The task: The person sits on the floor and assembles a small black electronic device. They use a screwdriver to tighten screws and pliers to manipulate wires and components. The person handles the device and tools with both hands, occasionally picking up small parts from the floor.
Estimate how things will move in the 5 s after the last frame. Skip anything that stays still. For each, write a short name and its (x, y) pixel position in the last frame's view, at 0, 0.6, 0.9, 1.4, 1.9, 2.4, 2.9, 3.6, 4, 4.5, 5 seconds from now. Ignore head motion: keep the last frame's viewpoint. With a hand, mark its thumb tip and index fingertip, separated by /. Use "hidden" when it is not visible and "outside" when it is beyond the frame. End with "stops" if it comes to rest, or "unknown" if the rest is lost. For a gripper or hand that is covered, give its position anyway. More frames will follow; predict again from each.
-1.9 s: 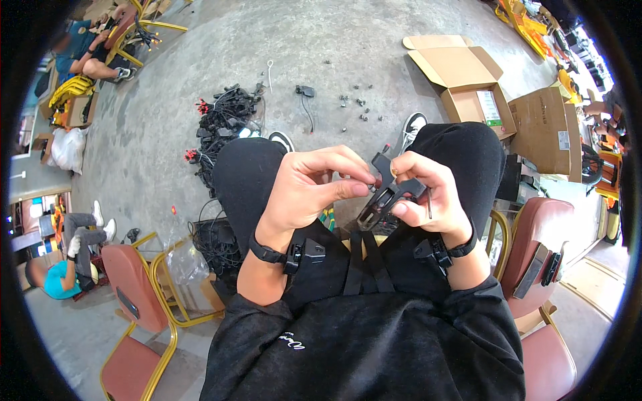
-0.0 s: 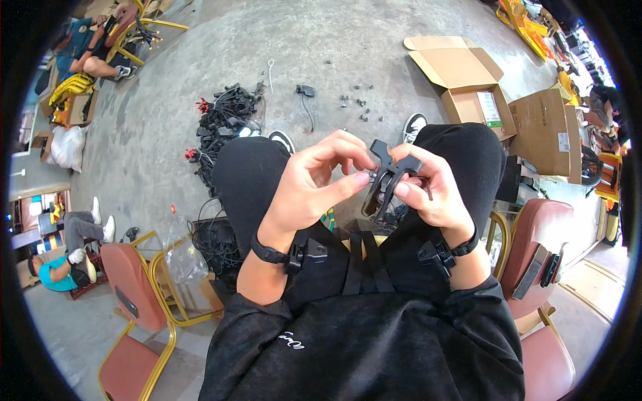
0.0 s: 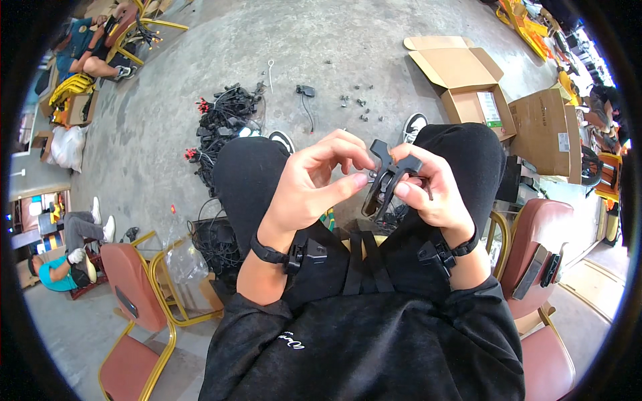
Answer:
black plastic clamp-like device: (386, 180) (385, 184) (392, 179) (389, 169) (388, 165) (420, 121) (464, 114) (534, 166) (475, 98) (391, 96) (421, 99)
pliers with green and yellow handles: (329, 219) (329, 219) (329, 219) (329, 219) (329, 219) (329, 219) (329, 219) hidden hidden (328, 216) (337, 155)
silver L-shaped hex key: (429, 190) hidden hidden hidden hidden hidden (433, 122) (489, 149) (431, 98) hidden hidden
left hand: (362, 171)/(367, 168) (368, 182)/(369, 176) (370, 180)/(371, 169) (363, 164)/(371, 150) (367, 160)/(368, 147) (228, 181)/(208, 200) (215, 147)/(200, 156) (470, 160)/(451, 159) (381, 140)/(376, 152) (330, 217)/(324, 215) (340, 161)/(340, 167)
right hand: (390, 187)/(384, 167) (387, 190)/(385, 176) (402, 176)/(384, 162) (396, 163)/(382, 149) (393, 157)/(382, 152) (436, 108)/(442, 131) (495, 100)/(494, 137) (567, 171)/(541, 183) (496, 98)/(493, 138) (405, 79)/(411, 97) (432, 88)/(444, 117)

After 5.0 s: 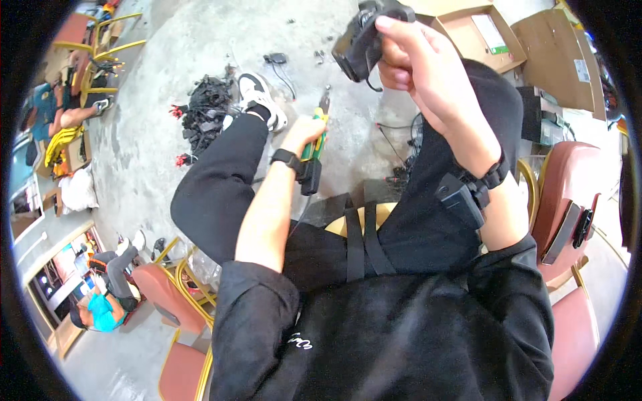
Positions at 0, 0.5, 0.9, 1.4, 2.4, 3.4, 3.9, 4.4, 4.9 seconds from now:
black plastic clamp-like device: (364, 42) (334, 84) (338, 93) (325, 109) (311, 97) (288, 88) (291, 92) (286, 89) (286, 88)
pliers with green and yellow handles: (318, 122) (264, 116) (272, 123) (283, 142) (273, 136) (258, 130) stops
silver L-shaped hex key: hidden hidden hidden hidden hidden (319, 94) (329, 124) (321, 91) (336, 83)
left hand: (323, 128)/(326, 134) (276, 141)/(290, 99) (283, 140)/(284, 106) (288, 154)/(289, 127) (296, 145)/(297, 133) (278, 133)/(284, 133) (281, 132)/(273, 130) (282, 133)/(280, 133) (280, 133)/(279, 132)
right hand: (375, 21)/(410, 59) (346, 81)/(329, 67) (338, 108)/(334, 70) (324, 129)/(324, 87) (317, 105)/(314, 91) (322, 108)/(306, 87) (319, 101)/(302, 106) (316, 105)/(301, 82) (319, 111)/(301, 85)

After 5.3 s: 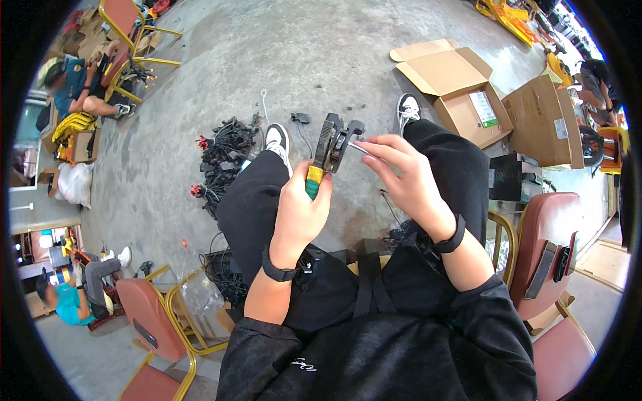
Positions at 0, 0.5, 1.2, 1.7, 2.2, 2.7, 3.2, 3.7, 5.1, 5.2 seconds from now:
silver L-shaped hex key: (366, 151) (362, 152) (382, 150) (364, 150) (366, 155) (366, 155) (364, 154) (385, 151) (365, 157) (368, 159)
right hand: (367, 160)/(361, 146) (367, 161)/(361, 151) (369, 162)/(363, 144) (365, 158)/(361, 155) (366, 165)/(362, 152) (367, 161)/(358, 158) (365, 163)/(361, 152) (372, 161)/(364, 144) (364, 165)/(358, 151) (368, 161)/(355, 161)

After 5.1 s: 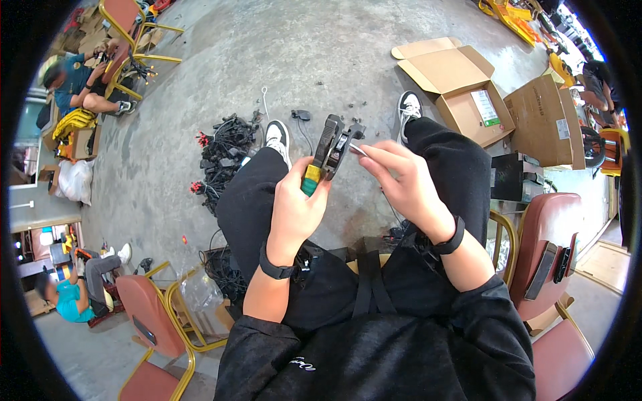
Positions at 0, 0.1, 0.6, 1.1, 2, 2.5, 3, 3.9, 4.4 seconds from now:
silver L-shaped hex key: (365, 154) (368, 157) (376, 151) (368, 153) (363, 152) (369, 153) (370, 154) (366, 151) (376, 180)
right hand: (364, 162)/(359, 148) (369, 159)/(356, 159) (373, 153)/(360, 159) (366, 162)/(364, 147) (366, 162)/(361, 155) (366, 162)/(364, 144) (370, 162)/(362, 139) (377, 162)/(363, 143) (378, 153)/(360, 160)

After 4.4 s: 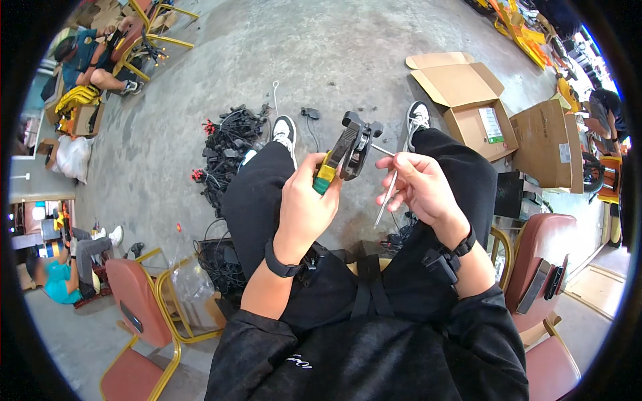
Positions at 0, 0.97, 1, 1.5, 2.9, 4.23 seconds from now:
silver L-shaped hex key: (391, 184) (386, 157) (386, 157) (387, 179) (392, 179) (384, 157)
right hand: (397, 159)/(377, 163) (384, 167)/(382, 151) (383, 167)/(381, 152) (390, 157)/(370, 168) (399, 157)/(372, 158) (384, 166)/(379, 147)

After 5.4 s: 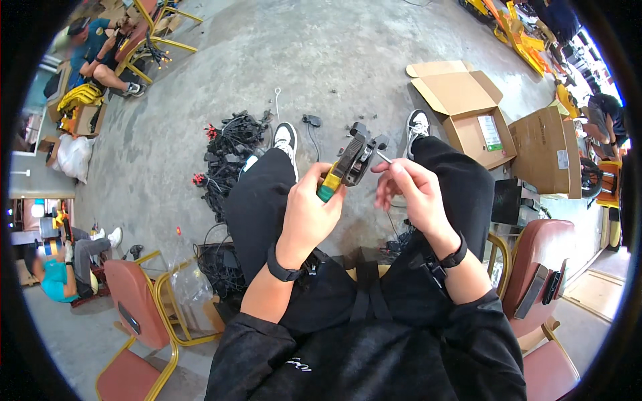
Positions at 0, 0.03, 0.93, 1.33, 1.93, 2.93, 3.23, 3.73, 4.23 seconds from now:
silver L-shaped hex key: (389, 165) (390, 165) (387, 165) (387, 163) (388, 165) (386, 167) (384, 199) (381, 169) (385, 165)
right hand: (392, 169)/(373, 171) (389, 170)/(373, 168) (386, 173)/(379, 163) (390, 165)/(373, 169) (386, 172)/(377, 165) (387, 174)/(380, 164) (394, 163)/(371, 177) (381, 174)/(372, 170) (386, 172)/(384, 157)

